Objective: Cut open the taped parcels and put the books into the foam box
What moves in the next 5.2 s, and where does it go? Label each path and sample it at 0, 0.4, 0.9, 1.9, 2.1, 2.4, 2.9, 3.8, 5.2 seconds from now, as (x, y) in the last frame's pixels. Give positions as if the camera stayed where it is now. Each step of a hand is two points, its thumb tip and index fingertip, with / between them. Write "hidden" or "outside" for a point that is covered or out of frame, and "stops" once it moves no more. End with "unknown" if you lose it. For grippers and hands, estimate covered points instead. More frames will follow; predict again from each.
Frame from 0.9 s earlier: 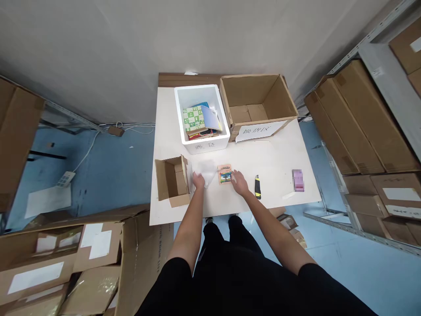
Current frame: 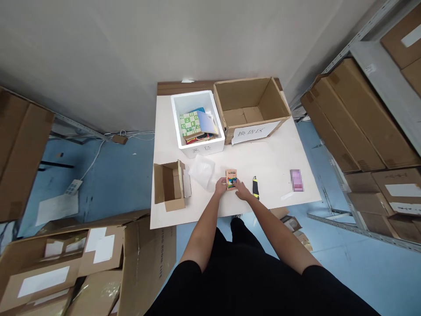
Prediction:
small open cardboard box: (171, 184) (171, 184) (171, 184) (171, 184) (171, 184) (171, 184) (171, 184) (171, 184) (184, 180)
clear bubble wrap bag: (203, 171) (203, 171) (203, 171) (203, 171) (203, 171) (203, 171) (203, 171) (205, 176) (186, 177)
small orange picture book: (231, 179) (227, 165) (222, 153) (209, 147) (206, 146) (207, 144) (197, 123) (211, 125) (211, 125)
left hand: (230, 184)/(228, 179) (219, 179)/(218, 165) (227, 173)/(225, 157) (211, 167)/(205, 149) (196, 167)/(193, 148) (189, 158)/(189, 140) (186, 127)/(178, 114) (210, 186)/(206, 173) (181, 205)/(184, 198)
right hand: (235, 192)/(233, 180) (238, 177)/(237, 167) (227, 179)/(222, 166) (212, 176)/(204, 160) (210, 165)/(212, 147) (209, 157)/(210, 141) (209, 124)/(207, 108) (223, 197)/(227, 185) (183, 197)/(183, 186)

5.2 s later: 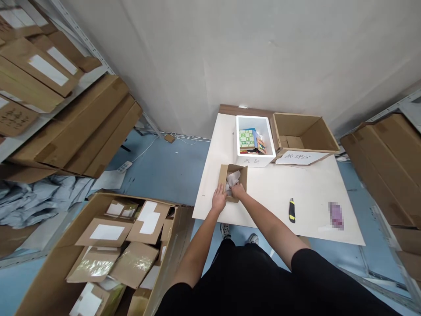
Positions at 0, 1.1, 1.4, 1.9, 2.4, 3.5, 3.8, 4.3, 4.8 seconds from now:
small open cardboard box: (233, 181) (395, 263) (419, 313) (401, 304) hidden hidden hidden hidden hidden
clear bubble wrap bag: (233, 179) (386, 259) (417, 308) hidden hidden hidden hidden hidden hidden
taped brown parcel with white label: (93, 264) (93, 264) (93, 264) (93, 264) (93, 264) (107, 260) (105, 258) (98, 269) (151, 222)
left hand: (227, 201)/(229, 196) (367, 264)/(368, 263) (387, 290)/(405, 293) (372, 258)/(385, 253) (249, 229)/(250, 215) (110, 269)/(95, 266) (113, 271)/(108, 264) (100, 287)/(89, 278) (152, 249)/(146, 236)
right hand: (229, 195)/(228, 186) (378, 282)/(377, 278) outside (400, 282)/(407, 273) (265, 224)/(262, 211) (123, 246)/(107, 241) (124, 256)/(110, 252) (112, 267)/(97, 262) (167, 235)/(157, 223)

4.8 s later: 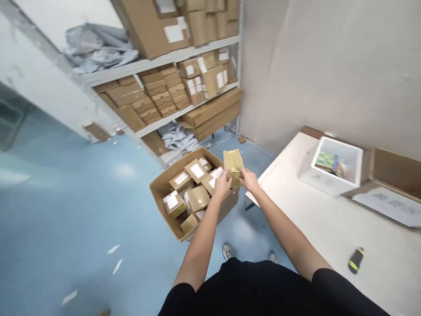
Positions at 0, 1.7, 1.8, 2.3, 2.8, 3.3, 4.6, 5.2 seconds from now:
taped brown parcel with white label: (234, 166) (343, 212) (342, 212) (334, 206) (334, 205) (338, 208) (343, 219) (342, 217)
black and yellow utility knife: (356, 260) (355, 248) (355, 244) (328, 209) (329, 218) (348, 240) (353, 235) (349, 240)
left hand: (230, 179)/(231, 169) (315, 220)/(320, 201) (315, 220)/(320, 201) (316, 221)/(322, 202) (318, 222)/(322, 202) (320, 222)/(322, 202) (321, 225)/(319, 211) (323, 225)/(322, 213)
right hand: (239, 178)/(237, 168) (347, 244)/(360, 241) (349, 242)/(361, 239) (326, 210)/(329, 203) (322, 222)/(328, 214) (346, 242)/(348, 236) (352, 235)/(355, 232) (349, 244)/(350, 236)

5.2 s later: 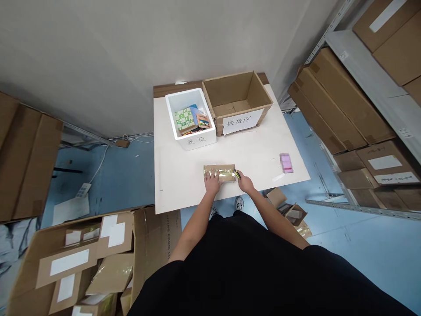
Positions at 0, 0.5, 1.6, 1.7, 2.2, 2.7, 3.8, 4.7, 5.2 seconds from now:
taped brown parcel with white label: (220, 174) (220, 173) (219, 170) (219, 171) (221, 170) (221, 174) (222, 174) (216, 174) (201, 174)
black and yellow utility knife: (238, 176) hidden hidden (236, 161) (237, 170) (237, 158) (244, 178) (231, 169) (217, 176)
left hand: (223, 180)/(218, 171) (224, 180)/(219, 170) (214, 179)/(212, 170) (214, 181)/(212, 173) (218, 182)/(225, 169) (226, 181)/(223, 174) (228, 180)/(227, 174) (207, 183)/(205, 176) (196, 181)/(195, 176)

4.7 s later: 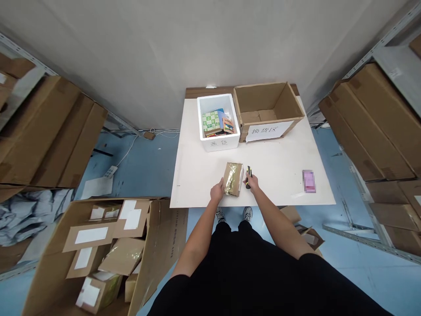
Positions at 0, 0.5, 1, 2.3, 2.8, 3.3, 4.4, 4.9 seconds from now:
taped brown parcel with white label: (233, 179) (218, 176) (221, 173) (219, 174) (219, 175) (220, 174) hidden (221, 174)
black and yellow utility knife: (249, 176) (234, 181) (230, 178) (220, 170) (225, 176) (229, 186) stops
left hand: (223, 186)/(221, 178) (212, 182)/(212, 177) (216, 183)/(212, 176) (220, 187)/(215, 167) stops
right hand: (244, 171)/(245, 175) (233, 175)/(233, 179) (227, 175)/(227, 175) (220, 171)/(219, 165) (224, 181)/(223, 172) (230, 190)/(227, 183) (229, 186)/(227, 177) (229, 191)/(228, 182)

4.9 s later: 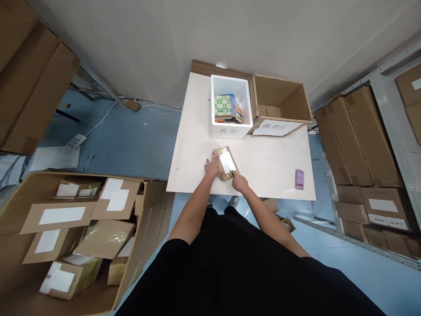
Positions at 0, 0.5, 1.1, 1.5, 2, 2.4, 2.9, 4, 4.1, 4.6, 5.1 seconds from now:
taped brown parcel with white label: (226, 163) (226, 163) (239, 169) (243, 169) (244, 170) (243, 169) (245, 170) (250, 173) stops
black and yellow utility knife: (233, 175) (238, 180) (259, 166) (260, 162) (264, 176) (264, 178) (269, 177) (267, 173) (268, 169) (274, 175) (271, 173)
left hand: (225, 175)/(220, 154) (225, 175)/(220, 154) (247, 180)/(238, 170) (250, 179)/(240, 170) (251, 177)/(242, 171) (249, 177)/(240, 171) (248, 172)/(242, 166) (250, 188)/(253, 175) (254, 187)/(253, 175) (251, 184)/(255, 178) (250, 183)/(255, 177)
right hand: (234, 180)/(232, 172) (240, 186)/(236, 179) (250, 170)/(260, 163) (253, 168)/(261, 158) (264, 176)/(262, 169) (263, 177)/(260, 170) (266, 176)/(266, 171) (260, 177)/(268, 171) (260, 172)/(270, 165) (275, 176)/(273, 170) (272, 177)/(271, 170)

